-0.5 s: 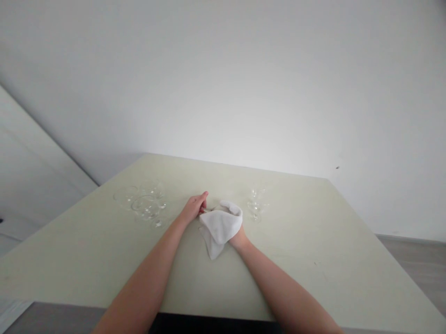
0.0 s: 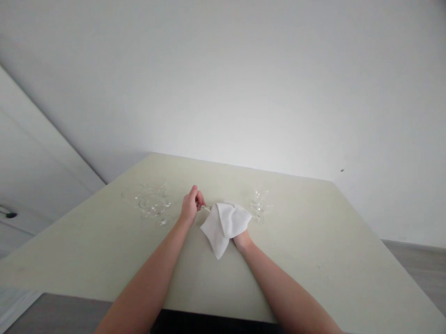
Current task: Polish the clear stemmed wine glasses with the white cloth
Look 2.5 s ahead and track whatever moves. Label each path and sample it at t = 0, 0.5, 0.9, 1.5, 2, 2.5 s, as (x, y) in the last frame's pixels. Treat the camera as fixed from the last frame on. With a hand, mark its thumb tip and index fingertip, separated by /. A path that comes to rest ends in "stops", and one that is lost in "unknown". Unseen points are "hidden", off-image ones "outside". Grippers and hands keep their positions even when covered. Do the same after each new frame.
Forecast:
clear stemmed wine glass: (217, 209) (221, 211) (220, 214) (220, 211) (217, 217) (216, 218)
left hand: (197, 186)/(200, 205) (207, 195)/(203, 210) (211, 193)/(204, 209) (208, 191)/(203, 207) (213, 194)/(205, 211) (211, 194)/(205, 211)
right hand: (226, 214)/(226, 206) (224, 221)/(224, 212) (218, 224)/(224, 209) (225, 219)/(225, 210) (225, 222)/(223, 220) (223, 224)/(223, 221)

